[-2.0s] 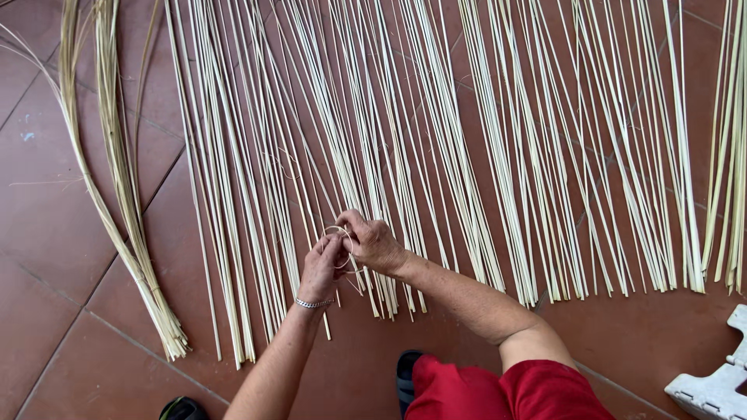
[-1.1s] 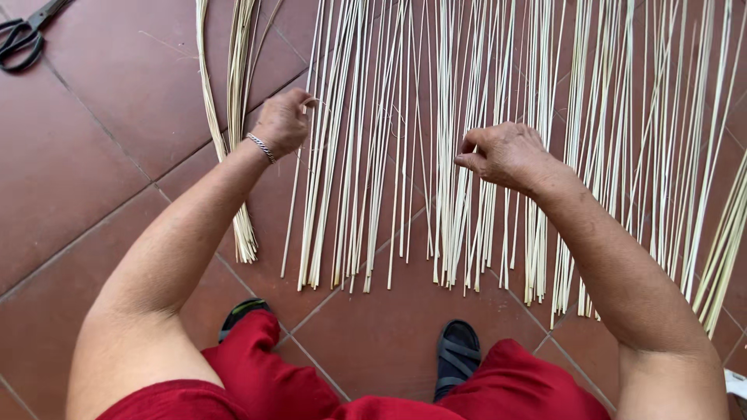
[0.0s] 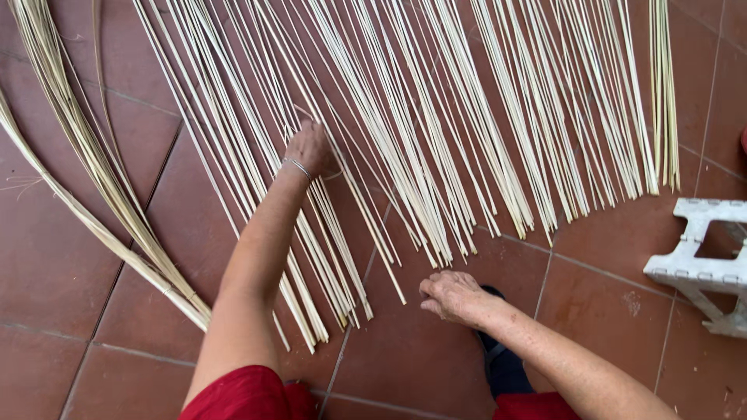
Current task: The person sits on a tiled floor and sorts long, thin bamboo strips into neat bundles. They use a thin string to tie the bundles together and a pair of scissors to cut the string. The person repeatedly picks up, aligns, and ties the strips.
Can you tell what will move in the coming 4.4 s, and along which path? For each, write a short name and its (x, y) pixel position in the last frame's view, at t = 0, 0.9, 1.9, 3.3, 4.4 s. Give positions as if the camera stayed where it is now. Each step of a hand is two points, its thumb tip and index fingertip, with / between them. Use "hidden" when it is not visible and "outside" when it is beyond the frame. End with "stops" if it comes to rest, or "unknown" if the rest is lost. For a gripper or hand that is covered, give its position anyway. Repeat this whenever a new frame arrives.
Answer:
thin pale tying string: (322, 146) (261, 158) (255, 240) (304, 240) (308, 243)
bunch of loose white bamboo strips: (251, 163) (251, 163) (279, 196) (268, 123) (229, 2)
left hand: (325, 158)/(316, 138) (257, 129)/(259, 134) (261, 211)/(256, 215) (315, 224)/(295, 220) (314, 219)/(313, 226)
right hand: (426, 305)/(428, 295) (390, 278)/(398, 274) (317, 352)/(315, 353) (364, 277)/(373, 276) (337, 260)/(345, 239)

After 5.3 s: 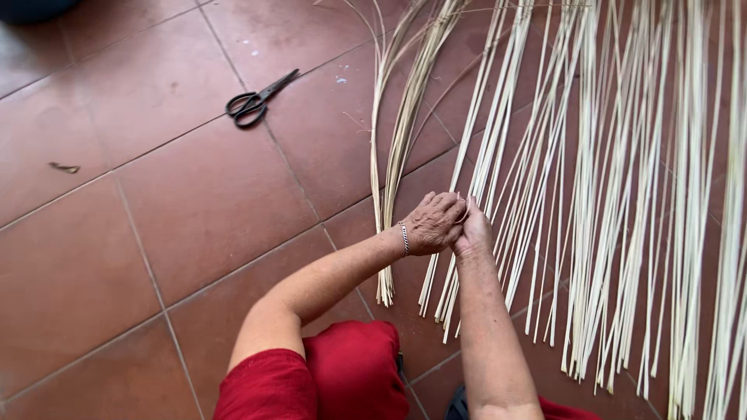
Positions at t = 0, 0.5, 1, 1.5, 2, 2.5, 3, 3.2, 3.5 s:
black metal scissors: (257, 102) (257, 102) (257, 102) (257, 102) (257, 102) (257, 102) (225, 68) (226, 77) (226, 95)
thin pale tying string: (465, 212) (485, 205) (505, 197) (522, 200) (501, 180) (338, 133) (185, 91) stops
left hand: (458, 227)/(461, 209) (515, 180)/(520, 166) (500, 206)/(494, 214) (516, 210)/(494, 201) (504, 185)/(504, 197) (331, 136)/(332, 138) (239, 112)/(237, 100) (250, 124)/(248, 110) (253, 142)/(238, 133)
right hand: (476, 197)/(458, 195) (510, 187)/(502, 177) (532, 194)/(521, 196) (545, 206)/(526, 201) (508, 187)/(501, 190) (370, 202)/(372, 197) (331, 231)/(340, 202) (334, 236)/(340, 208) (349, 222)/(357, 208)

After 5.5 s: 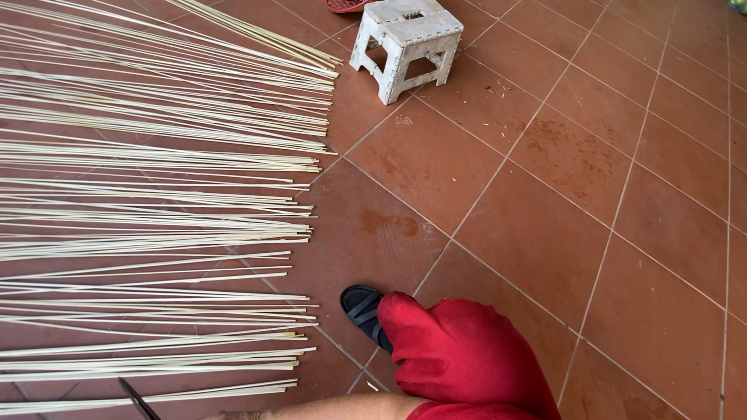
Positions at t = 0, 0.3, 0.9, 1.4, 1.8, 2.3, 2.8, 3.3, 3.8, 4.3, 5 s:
black metal scissors: (145, 407) (187, 409) outside (191, 412) (198, 409) (210, 411) (215, 408) (216, 393) (212, 419) (205, 401) outside
right hand: (206, 402)/(191, 401) (199, 416)/(180, 417) outside outside outside outside outside outside/(207, 407) outside outside/(201, 406) outside

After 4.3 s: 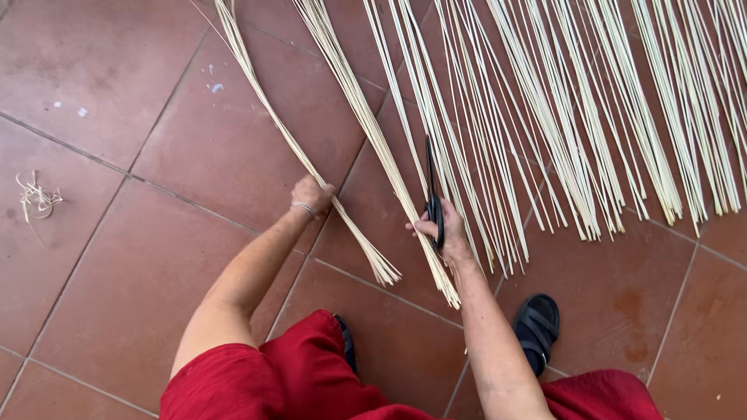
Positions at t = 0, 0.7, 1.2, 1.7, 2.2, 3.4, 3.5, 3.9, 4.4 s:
black metal scissors: (433, 201) (387, 190) (378, 182) (316, 187) (304, 187) (322, 136) (355, 133) (554, 129) outside
slim pale tied bamboo bundle: (286, 138) (319, 122) (347, 114) (366, 63) (366, 63) (366, 63) (366, 63) (366, 63) hidden
thick tan tied bamboo bundle: (376, 140) (395, 100) (426, 36) (426, 36) (426, 36) (426, 36) (426, 36) (426, 36) hidden
left hand: (330, 189)/(318, 188) (321, 195)/(319, 193) (325, 169)/(327, 187) (331, 167)/(340, 178) (314, 171)/(315, 177) (309, 139)/(314, 149) (345, 133)/(346, 143) (545, 118)/(534, 131) outside/(724, 237)
right hand: (418, 224)/(430, 199) (382, 203)/(396, 188) (367, 204)/(386, 190) (310, 211)/(309, 210) (315, 198)/(322, 196) (327, 179)/(347, 148) (353, 170)/(387, 141) (569, 125)/(574, 119) outside

